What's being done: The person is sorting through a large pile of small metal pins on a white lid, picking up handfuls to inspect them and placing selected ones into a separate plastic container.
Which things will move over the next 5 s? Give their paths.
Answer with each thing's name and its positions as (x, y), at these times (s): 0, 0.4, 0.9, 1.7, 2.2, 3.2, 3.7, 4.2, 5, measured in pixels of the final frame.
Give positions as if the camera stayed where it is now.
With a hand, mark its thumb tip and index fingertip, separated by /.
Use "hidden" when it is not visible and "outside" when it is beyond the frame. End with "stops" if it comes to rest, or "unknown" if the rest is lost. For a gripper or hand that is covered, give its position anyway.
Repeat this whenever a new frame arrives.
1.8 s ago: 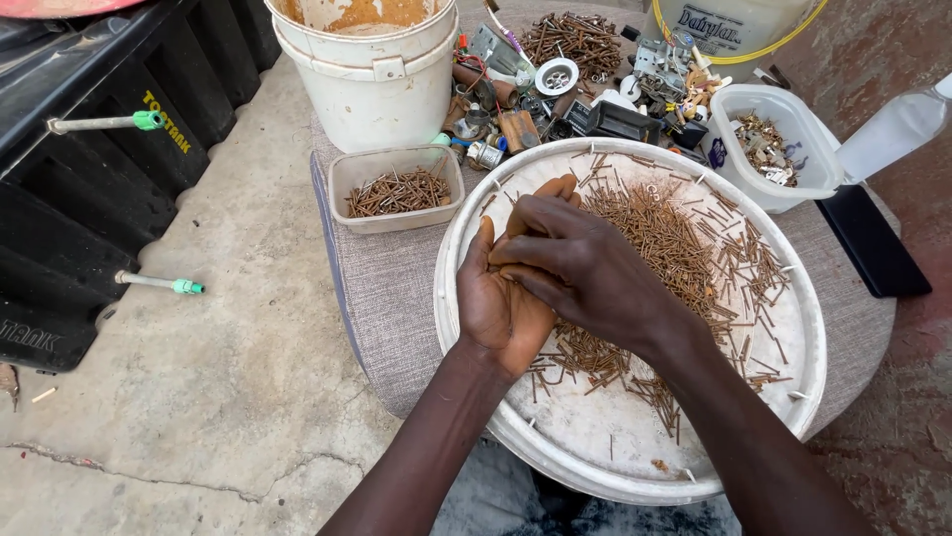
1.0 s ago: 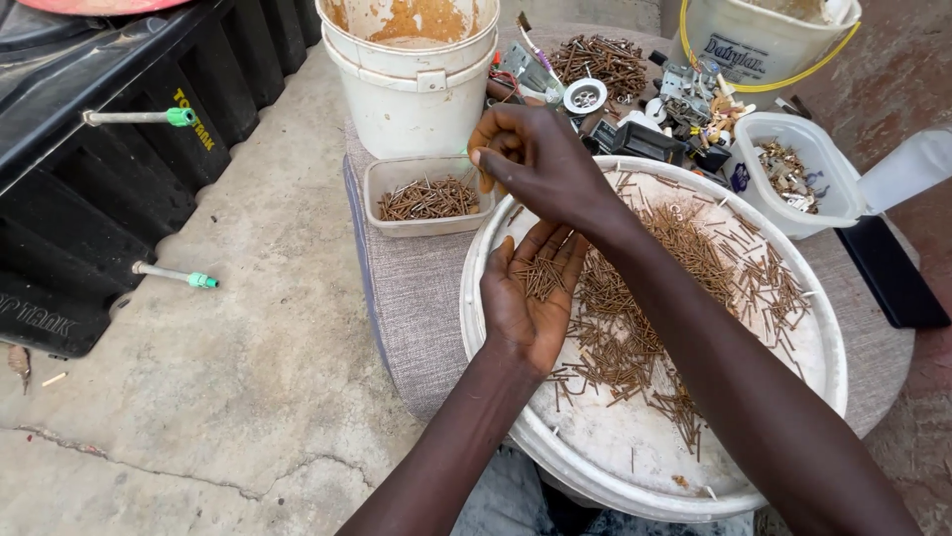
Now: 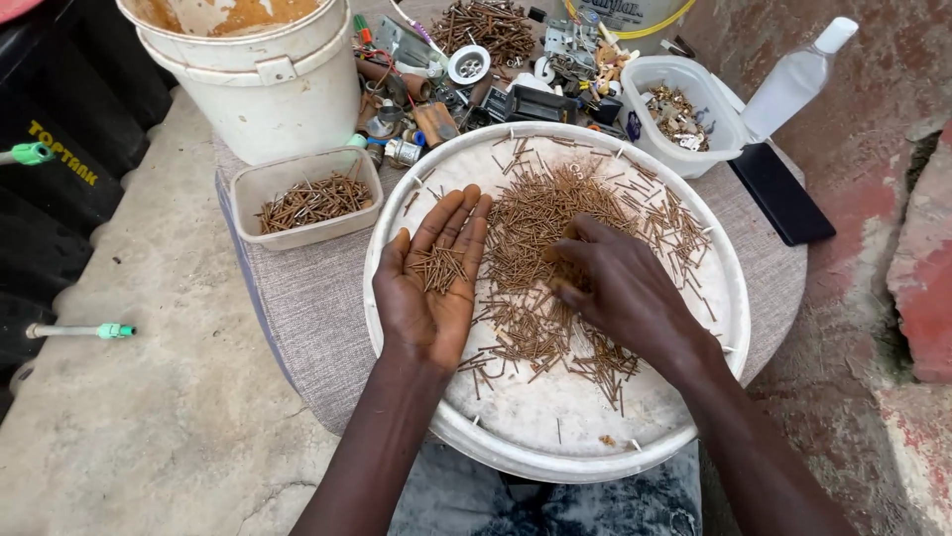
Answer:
handful of rusty pins: (437, 268) (440, 269) (442, 269) (457, 264) (458, 274) (448, 266) (449, 262) (444, 265) (438, 262)
left hand: (403, 232)/(454, 195) (409, 231)/(461, 197) (409, 230)/(462, 198) (431, 230)/(465, 206) (437, 218)/(474, 195) (438, 221)/(473, 183) (430, 229)/(461, 205) (436, 230)/(472, 206) (424, 232)/(465, 203)
right hand: (556, 289)/(548, 260) (551, 288)/(543, 265) (586, 266)/(575, 257) (448, 222)/(439, 218) (429, 261)/(419, 237) (443, 247)/(433, 236) (401, 166)/(393, 174) (501, 177)/(478, 143) (590, 279)/(581, 249)

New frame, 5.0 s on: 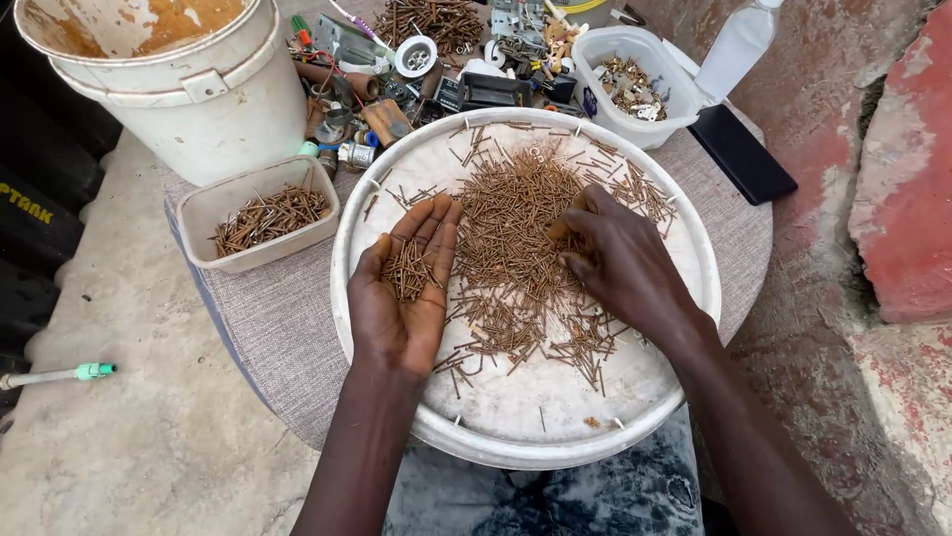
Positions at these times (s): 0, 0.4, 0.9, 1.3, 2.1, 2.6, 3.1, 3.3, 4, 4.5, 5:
handful of rusty pins: (408, 268) (407, 269) (407, 266) (407, 267) (411, 267) (435, 269) (438, 271) (435, 269) (428, 271) stops
left hand: (388, 240)/(428, 205) (389, 237)/(428, 205) (390, 236)/(430, 203) (393, 232)/(432, 202) (394, 234)/(433, 205) (412, 229)/(453, 202) (413, 231)/(438, 210) (412, 230)/(444, 206) (406, 232)/(445, 199) (397, 227)/(440, 196) (396, 235)/(422, 213)
right hand: (564, 267)/(552, 237) (525, 290)/(530, 223) (573, 254)/(560, 243) (568, 274)/(565, 221) (587, 227)/(585, 212) (482, 245)/(471, 226) (431, 246)/(424, 246) (429, 227)/(425, 229) (455, 240)/(433, 225) (459, 197)/(458, 195) (298, 158)/(292, 157)

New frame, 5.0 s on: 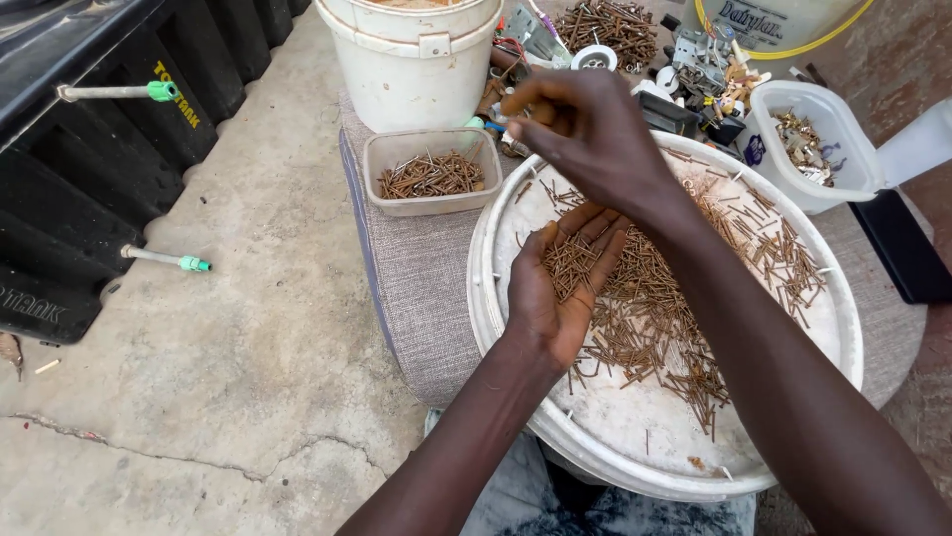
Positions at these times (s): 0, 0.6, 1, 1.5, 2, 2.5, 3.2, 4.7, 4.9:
handful of rusty pins: (570, 262) (566, 260) (566, 261) (566, 260) (558, 258) (558, 256) (561, 258) (550, 263) (548, 264)
left hand: (557, 224)/(587, 210) (550, 216)/(591, 185) (552, 215)/(592, 183) (549, 215)/(587, 178) (543, 211)/(582, 168) (540, 208)/(579, 161) (548, 211)/(586, 169) (543, 220)/(584, 198) (538, 223)/(583, 196)
right hand: (511, 128)/(506, 126) (599, 254)/(589, 225) (588, 254)/(579, 232) (583, 245)/(581, 226) (591, 254)/(584, 245) (596, 237)/(588, 227) (600, 226)/(601, 227) (698, 338)/(709, 260) (712, 311)/(704, 276)

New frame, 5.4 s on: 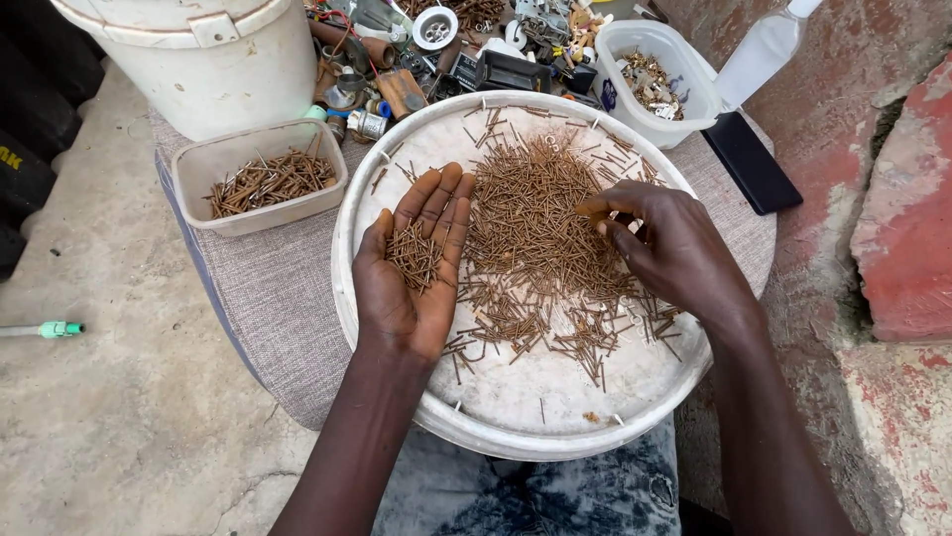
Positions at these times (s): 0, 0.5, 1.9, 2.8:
handful of rusty pins: (414, 255) (418, 257) (437, 244) (429, 246)
left hand: (390, 212)/(434, 174) (392, 212)/(438, 175) (409, 205)/(432, 197) (392, 200)/(444, 164)
right hand: (604, 228)/(585, 213) (565, 260)/(554, 227) (434, 202)/(416, 204) (464, 158)/(449, 159)

